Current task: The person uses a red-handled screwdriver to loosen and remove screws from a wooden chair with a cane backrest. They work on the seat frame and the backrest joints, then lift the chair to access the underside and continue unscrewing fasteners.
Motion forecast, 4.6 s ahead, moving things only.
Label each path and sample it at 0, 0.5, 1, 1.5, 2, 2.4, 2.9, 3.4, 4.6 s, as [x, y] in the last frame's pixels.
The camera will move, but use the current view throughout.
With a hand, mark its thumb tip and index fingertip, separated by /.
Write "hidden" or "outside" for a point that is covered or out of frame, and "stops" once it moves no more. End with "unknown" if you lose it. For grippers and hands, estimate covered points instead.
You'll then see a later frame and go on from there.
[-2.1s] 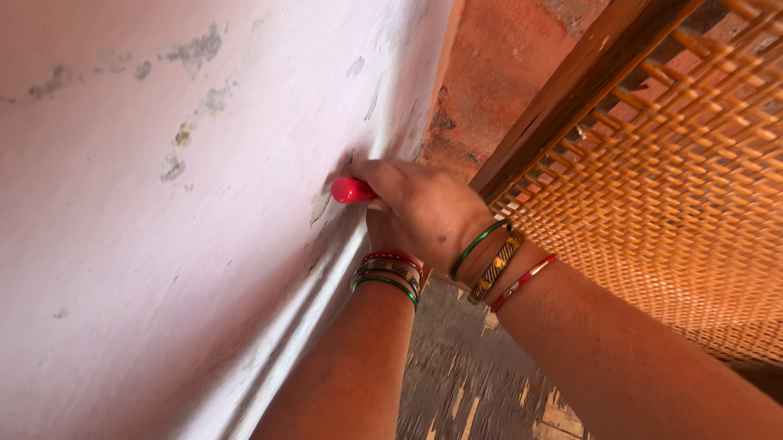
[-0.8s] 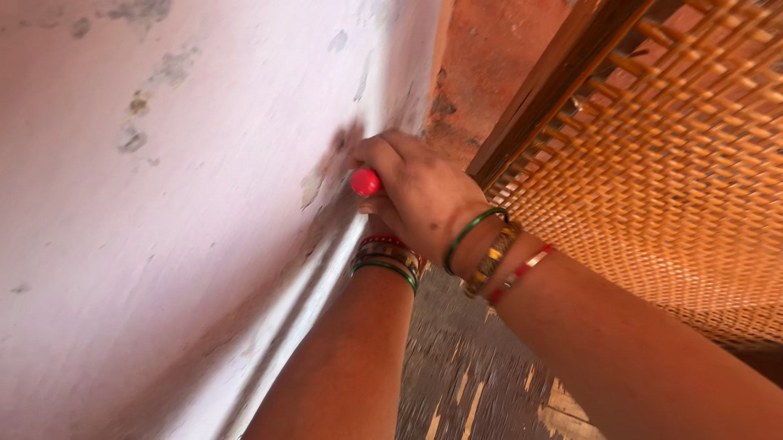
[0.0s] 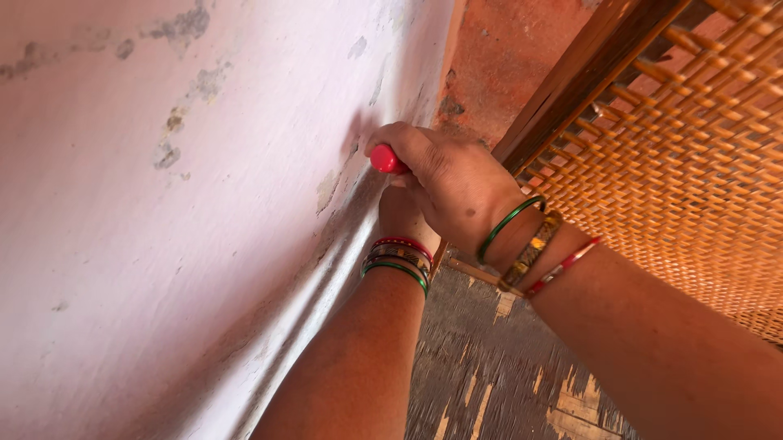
red-handled screwdriver: [388, 160] [379, 169] [382, 166] [399, 138] [415, 113] [458, 150] [607, 244] [719, 366] outside
left hand: [441, 172]/[439, 171] [440, 169]/[450, 170] [448, 164]/[452, 160] [445, 168]/[450, 168] [429, 186]/[430, 186] [434, 188]/[428, 180] [464, 232]/[443, 181] [455, 229]/[431, 196] outside/[778, 368]
right hand: [398, 175]/[375, 146] [394, 184]/[371, 152] [389, 177]/[358, 129] [387, 193]/[354, 160] [400, 137]/[418, 114] [442, 164]/[444, 139] [585, 248]/[610, 226] [706, 369]/[720, 354] outside

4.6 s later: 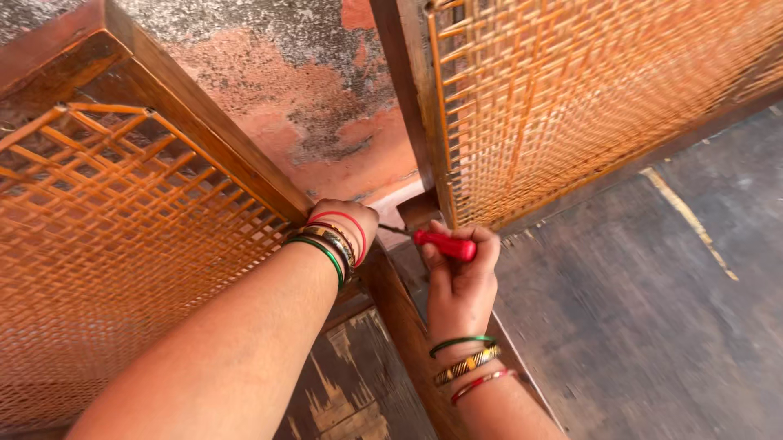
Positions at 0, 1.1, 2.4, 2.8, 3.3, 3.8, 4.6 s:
red-handled screwdriver: [426, 238] [420, 209] [420, 214] [422, 212] [419, 204] [415, 203] [408, 225]
left hand: [347, 236]/[354, 225] [380, 235]/[375, 231] [356, 233]/[378, 230] [361, 229]/[375, 226] [370, 215]/[370, 213] [363, 214]/[370, 211] [358, 235]/[362, 226]
right hand: [431, 240]/[458, 227] [426, 203]/[453, 182] [436, 214]/[443, 193] [443, 206]/[443, 193] [448, 206]/[441, 190] [443, 200]/[444, 187] [430, 247]/[426, 227]

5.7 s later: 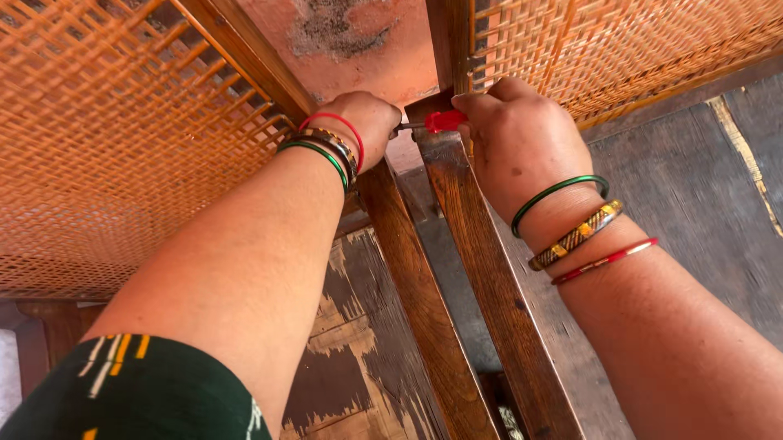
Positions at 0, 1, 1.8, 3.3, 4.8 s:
red-handled screwdriver: [439, 122] [432, 110] [425, 116] [421, 137] [435, 159]
left hand: [362, 137]/[381, 132] [360, 139]/[380, 135] [362, 131]/[382, 130] [367, 136]/[382, 137] [367, 145]/[395, 149]
right hand: [470, 122]/[457, 104] [459, 109]/[452, 89] [441, 99]/[462, 111] [441, 148]/[443, 137] [458, 182]/[445, 159]

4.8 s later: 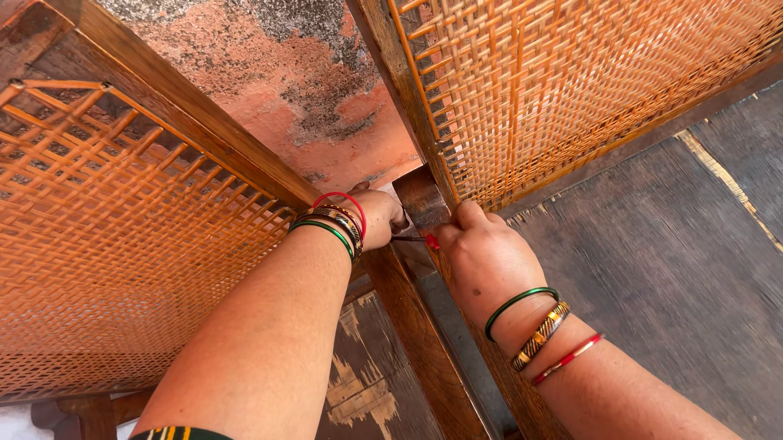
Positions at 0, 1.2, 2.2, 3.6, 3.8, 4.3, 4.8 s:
red-handled screwdriver: [432, 241] [427, 234] [427, 224] stops
left hand: [374, 228]/[400, 226] [386, 232]/[399, 241] [382, 234]/[395, 241] [388, 243]/[401, 240] [388, 237]/[402, 240] [385, 231]/[405, 236] [387, 228]/[403, 232]
right hand: [456, 259]/[441, 239] [441, 235]/[443, 217] [437, 236]/[444, 215] [447, 234]/[454, 229] [446, 230]/[453, 224] [453, 229]/[452, 219] [444, 228]/[448, 225]

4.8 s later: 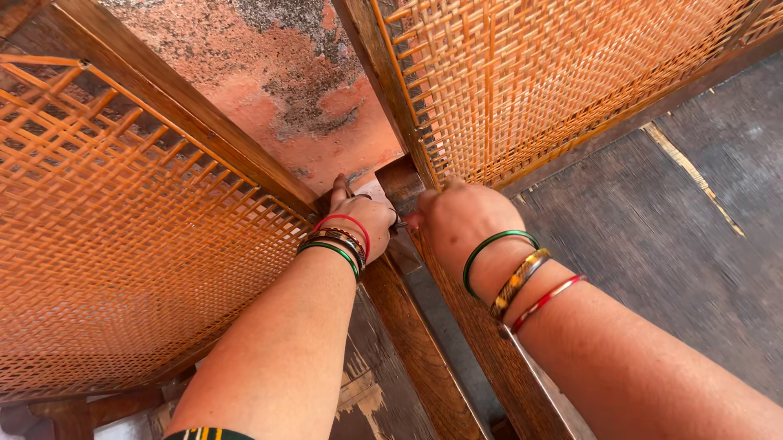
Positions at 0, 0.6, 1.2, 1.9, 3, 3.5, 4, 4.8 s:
right hand: [424, 219]/[429, 216] [442, 231]/[433, 220] [441, 228]/[432, 216] [429, 243]/[426, 226] [426, 232]/[425, 222] [416, 224]/[419, 211] [437, 235]/[433, 225] [429, 236]/[426, 227]

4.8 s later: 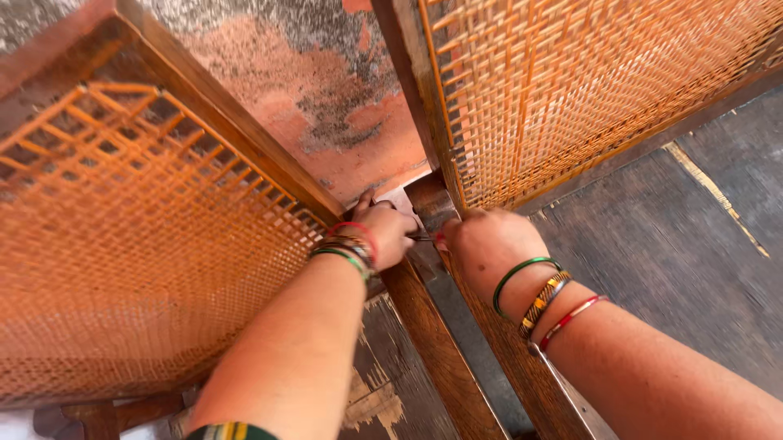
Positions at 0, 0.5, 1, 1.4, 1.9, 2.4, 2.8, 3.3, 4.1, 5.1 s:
red-handled screwdriver: [440, 240] [443, 233] [442, 230] [438, 216] [440, 218] [432, 223] [438, 220] [438, 218] [440, 225] [438, 227]
left hand: [401, 236]/[408, 235] [375, 217]/[392, 202] [370, 216]/[393, 206] [392, 220]/[391, 216] [386, 215]/[398, 214] [387, 217]/[397, 214] [388, 213]/[400, 213] [394, 210]/[395, 211] [394, 212]/[391, 216] [376, 198]/[392, 186]
right hand: [465, 246]/[461, 237] [449, 249]/[449, 231] [459, 249]/[449, 228] [440, 228]/[439, 212] [439, 232]/[447, 212] [433, 235]/[443, 219] [440, 242]/[448, 216] [434, 239]/[445, 213] [445, 235]/[456, 217] [474, 251]/[446, 215]

